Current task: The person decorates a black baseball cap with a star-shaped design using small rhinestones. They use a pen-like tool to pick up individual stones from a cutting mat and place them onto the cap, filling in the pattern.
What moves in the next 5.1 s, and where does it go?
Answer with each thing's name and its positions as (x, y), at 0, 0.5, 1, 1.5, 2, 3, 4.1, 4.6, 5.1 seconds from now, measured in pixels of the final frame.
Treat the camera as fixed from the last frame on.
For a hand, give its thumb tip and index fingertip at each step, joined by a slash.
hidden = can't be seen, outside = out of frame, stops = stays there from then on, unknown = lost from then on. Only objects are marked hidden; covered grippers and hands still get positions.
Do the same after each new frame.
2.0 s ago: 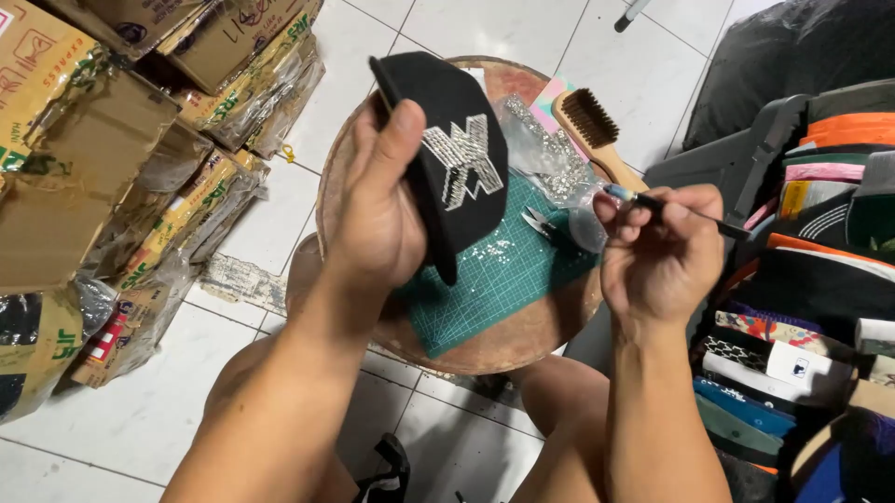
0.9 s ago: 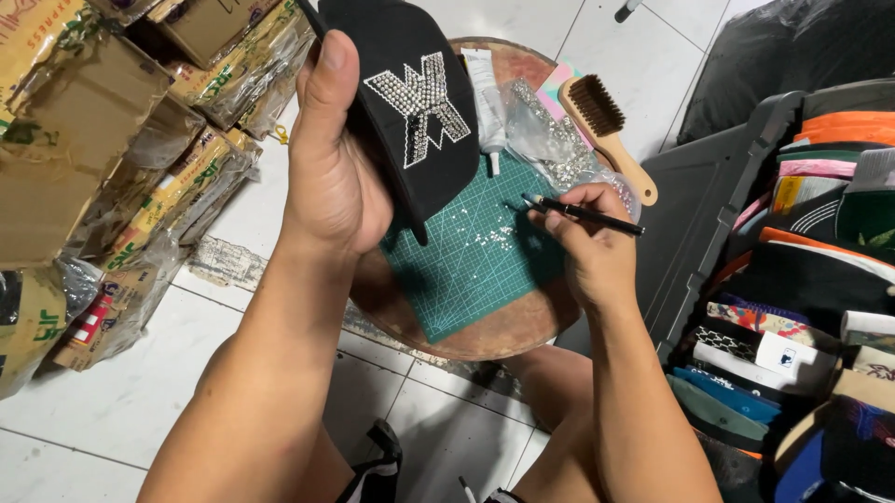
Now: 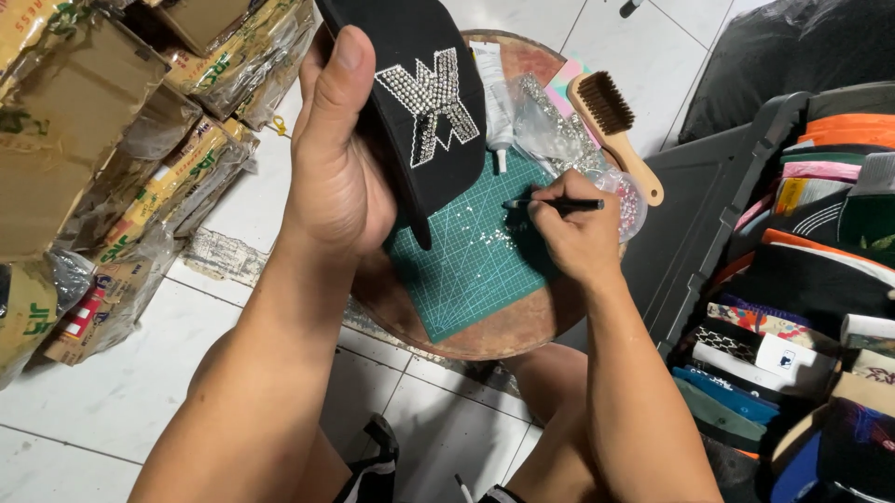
black baseball cap with rhinestone logo: (410, 101) (417, 106) (445, 119) (485, 154) stops
black rhinestone picker pen with blue tip: (557, 204) (556, 206) (631, 196) (610, 219) (582, 230) (580, 235) (580, 232) (574, 236) (673, 218)
left hand: (341, 54)/(382, 9) (356, 61)/(388, 14) (399, 82)/(418, 28) (466, 119)/(460, 64) (477, 135)/(458, 68) (486, 141)/(461, 68) (484, 144)/(455, 71) (489, 144)/(459, 71) (451, 109)/(476, 88)
right hand: (540, 207)/(541, 206) (537, 208)/(539, 207) (622, 196)/(627, 195) (583, 213)/(599, 203) (547, 218)/(563, 218) (544, 223)/(556, 219) (544, 219)/(560, 220) (539, 221)/(550, 220) (656, 216)/(668, 199)

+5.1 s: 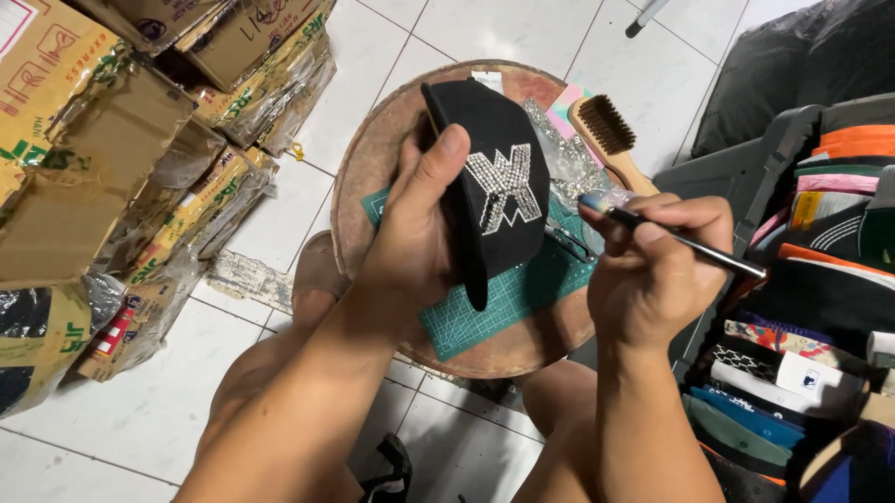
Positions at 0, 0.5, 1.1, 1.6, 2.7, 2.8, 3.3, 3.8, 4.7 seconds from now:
black baseball cap with rhinestone logo: (487, 182) (415, 124) (419, 121) (425, 123) (451, 142) (466, 155) (510, 177) stops
black rhinestone picker pen with blue tip: (671, 238) (588, 242) (563, 251) (549, 257) (632, 239) (647, 240) (616, 250) (596, 251) (602, 249)
left hand: (450, 140)/(475, 117) (355, 83)/(397, 67) (363, 85)/(392, 42) (371, 85)/(395, 38) (413, 115)/(430, 58) (431, 129)/(440, 71) (495, 168)/(484, 98) (501, 177)/(478, 103) (500, 179)/(478, 103)
right hand: (654, 235)/(666, 218) (575, 248)/(575, 239) (547, 255)/(547, 253) (536, 260)/(534, 254) (621, 239)/(632, 233) (637, 241)/(644, 231) (588, 241)/(606, 236) (565, 239)/(579, 238) (574, 240)/(591, 235)

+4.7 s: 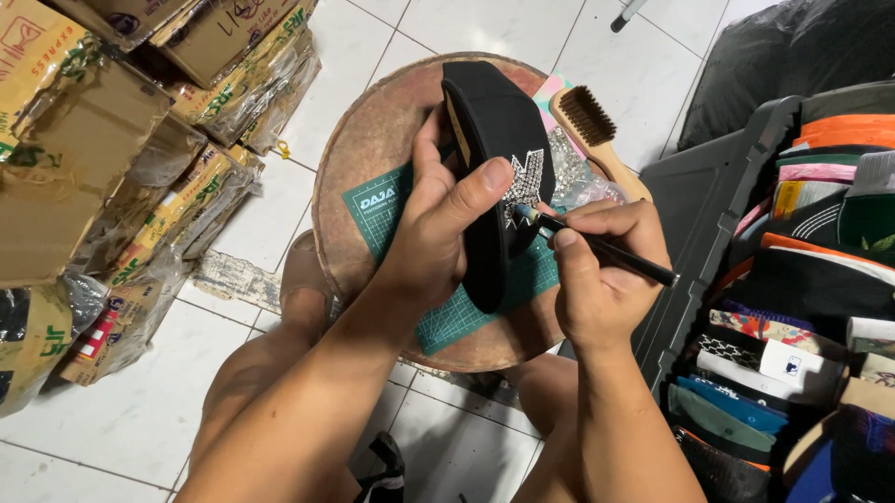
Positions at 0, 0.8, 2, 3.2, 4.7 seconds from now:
black baseball cap with rhinestone logo: (501, 173) (497, 170) (415, 112) (422, 123) (484, 177)
black rhinestone picker pen with blue tip: (594, 245) (583, 245) (559, 245) (548, 255) (628, 225)
left hand: (492, 175)/(469, 98) (495, 174)/(467, 95) (364, 84)/(371, 27) (379, 99)/(380, 33) (474, 168)/(457, 91)
right hand: (566, 236)/(583, 231) (551, 234)/(566, 236) (544, 253)/(543, 245) (535, 257)/(533, 253) (618, 228)/(623, 219)

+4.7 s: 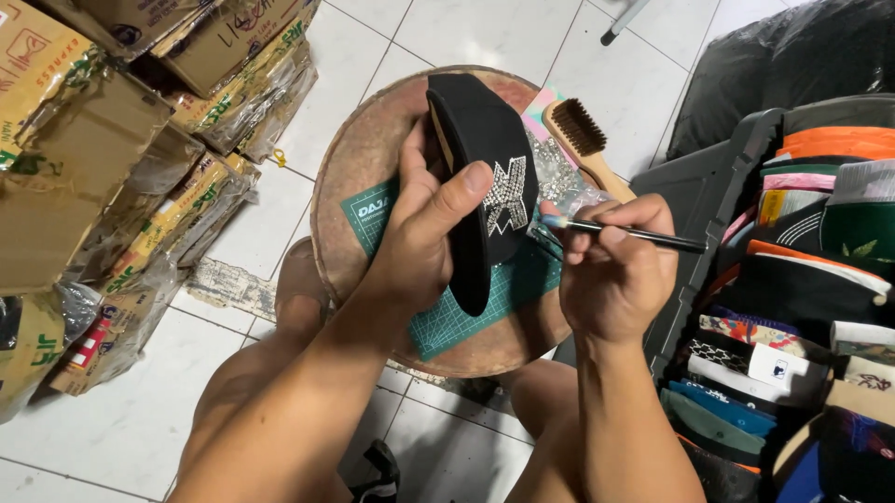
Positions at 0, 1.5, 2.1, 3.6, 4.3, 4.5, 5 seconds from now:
black baseball cap with rhinestone logo: (484, 187) (492, 192) (493, 191) (452, 123) (438, 116) (435, 115) (417, 96)
black rhinestone picker pen with blue tip: (622, 233) (588, 252) (581, 255) (650, 230) (628, 230) (616, 232) (573, 235)
left hand: (475, 179)/(458, 106) (492, 193)/(468, 119) (493, 193)/(465, 119) (407, 161)/(433, 95) (380, 130)/(410, 86) (378, 133)/(407, 90) (339, 102)/(403, 55)
right hand: (613, 236)/(617, 228) (559, 243)/(571, 238) (549, 245)/(558, 242) (638, 226)/(651, 214) (603, 221)/(612, 216) (596, 226)/(599, 221) (559, 245)/(560, 236)

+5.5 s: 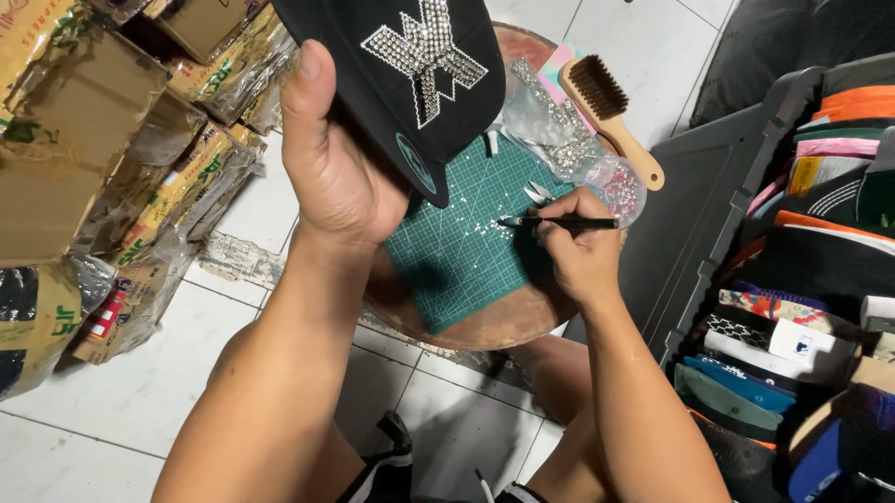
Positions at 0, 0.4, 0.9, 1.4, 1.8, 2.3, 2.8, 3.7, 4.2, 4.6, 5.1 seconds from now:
black baseball cap with rhinestone logo: (403, 61) (406, 72) (410, 77) (437, 97) (483, 138) (496, 144) (504, 134) (503, 128) (500, 136) (500, 136) (470, 127)
black rhinestone picker pen with blue tip: (562, 222) (547, 234) (541, 236) (628, 209) (641, 213) (589, 259) (578, 270) (581, 268) (581, 264) (579, 263) (682, 244)
left hand: (307, 60)/(384, 13) (330, 69)/(398, 22) (338, 74)/(407, 28) (397, 98)/(431, 26) (448, 119)/(481, 75) (440, 135)/(487, 95) (455, 142)/(497, 95) (450, 143)/(487, 89) (440, 142)/(485, 90) (449, 139)/(490, 89) (383, 114)/(449, 70)
right hand: (549, 230)/(547, 220) (528, 237)/(525, 232) (523, 238)/(520, 233) (621, 209)/(622, 203) (632, 208)/(626, 201) (558, 243)/(568, 237) (546, 252)/(557, 245) (554, 250)/(559, 242) (552, 247)/(559, 242) (549, 245)/(557, 242) (668, 229)/(676, 227)

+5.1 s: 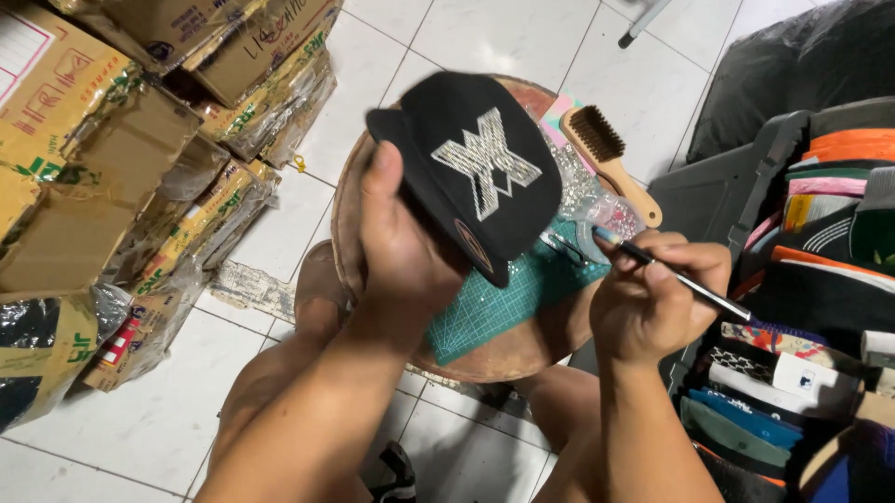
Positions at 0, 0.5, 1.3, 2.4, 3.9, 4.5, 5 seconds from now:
black baseball cap with rhinestone logo: (470, 165) (397, 114) (400, 118) (420, 137) (501, 192) stops
black rhinestone picker pen with blue tip: (674, 275) (572, 256) (566, 257) (604, 254) (625, 271) (590, 296) (579, 299)
left hand: (389, 154)/(451, 112) (292, 106)/(366, 54) (300, 109)/(373, 50) (342, 128)/(408, 81) (460, 184)/(491, 144) (465, 188)/(501, 146) (461, 192)/(495, 149)
right hand: (660, 260)/(668, 258) (559, 262)/(556, 256) (549, 260)/(546, 259) (595, 260)/(593, 253) (609, 263)/(613, 256) (555, 275)/(564, 272) (546, 275)/(555, 273)

